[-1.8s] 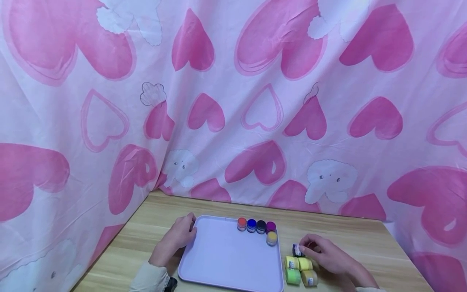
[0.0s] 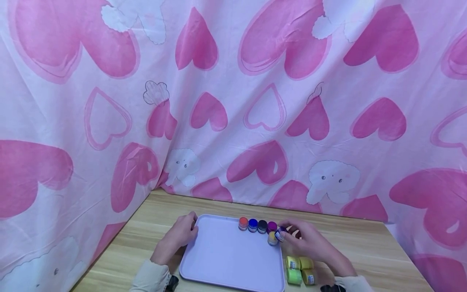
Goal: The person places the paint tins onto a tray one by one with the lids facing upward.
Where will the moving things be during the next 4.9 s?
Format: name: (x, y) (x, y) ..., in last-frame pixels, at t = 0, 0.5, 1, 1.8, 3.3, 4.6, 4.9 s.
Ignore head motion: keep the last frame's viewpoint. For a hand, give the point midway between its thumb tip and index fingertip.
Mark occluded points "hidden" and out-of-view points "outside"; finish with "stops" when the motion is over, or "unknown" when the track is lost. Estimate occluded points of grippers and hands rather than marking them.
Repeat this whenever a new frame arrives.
dark blue paint tin: (280, 235) (271, 233) (265, 233) (263, 235) stops
right hand: (280, 233) (268, 231) (261, 234) (259, 237) (276, 235) (295, 264) (294, 265)

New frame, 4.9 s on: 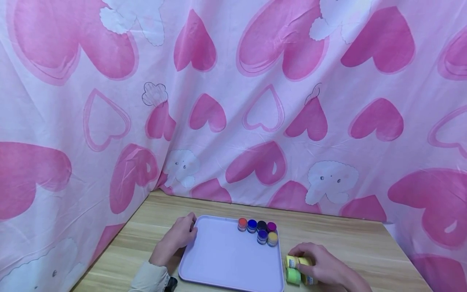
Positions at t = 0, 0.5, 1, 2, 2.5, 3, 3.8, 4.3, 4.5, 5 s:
yellow paint tin: (293, 262) (292, 261) (289, 258) (280, 247) (272, 242) (260, 238) (253, 236) stops
right hand: (293, 265) (293, 263) (292, 258) (280, 247) (271, 243) (259, 239) (250, 237) stops

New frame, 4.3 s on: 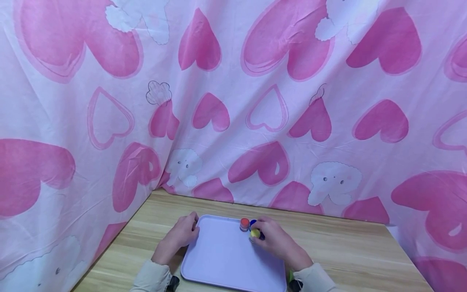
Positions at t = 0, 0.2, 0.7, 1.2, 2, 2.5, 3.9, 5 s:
yellow paint tin: (306, 265) (306, 265) (306, 265) (306, 265) (306, 265) (306, 265) (305, 262) (298, 253)
right hand: (251, 238) (251, 237) (252, 237) (253, 237) (275, 237) (292, 245) (308, 265) (299, 252)

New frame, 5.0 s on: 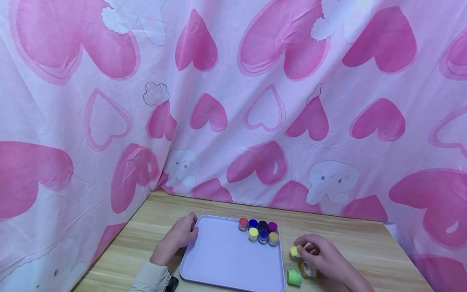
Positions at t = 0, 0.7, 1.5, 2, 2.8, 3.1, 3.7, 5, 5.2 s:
yellow paint tin: (296, 252) (286, 246) (272, 240) (263, 236) (251, 231) (248, 231) (244, 231) stops
right hand: (298, 251) (286, 247) (272, 245) (263, 238) (250, 234) (246, 234) (242, 235) (242, 235) (246, 232)

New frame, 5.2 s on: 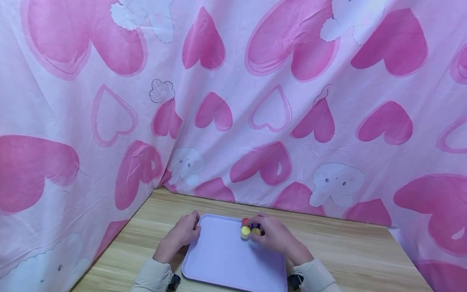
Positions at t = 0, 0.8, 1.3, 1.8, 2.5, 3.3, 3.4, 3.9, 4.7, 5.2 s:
ochre paint tin: (312, 274) (312, 274) (312, 274) (312, 274) (312, 274) (304, 264) (302, 262) (291, 256) (278, 253) (278, 252)
right hand: (249, 233) (272, 234) (288, 246) (302, 261) (311, 276) (303, 265) (300, 263) (287, 259) (273, 256) (274, 255)

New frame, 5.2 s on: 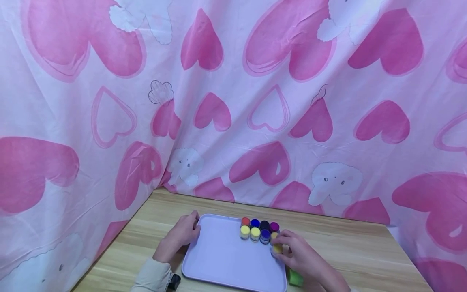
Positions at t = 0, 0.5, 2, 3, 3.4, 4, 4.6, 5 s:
green paint tin: (296, 278) (296, 278) (296, 278) (294, 278) (292, 273) (287, 260) (276, 248) (268, 246)
right hand: (273, 254) (273, 254) (294, 268) (296, 281) (295, 278) (287, 263) (276, 253) (268, 250)

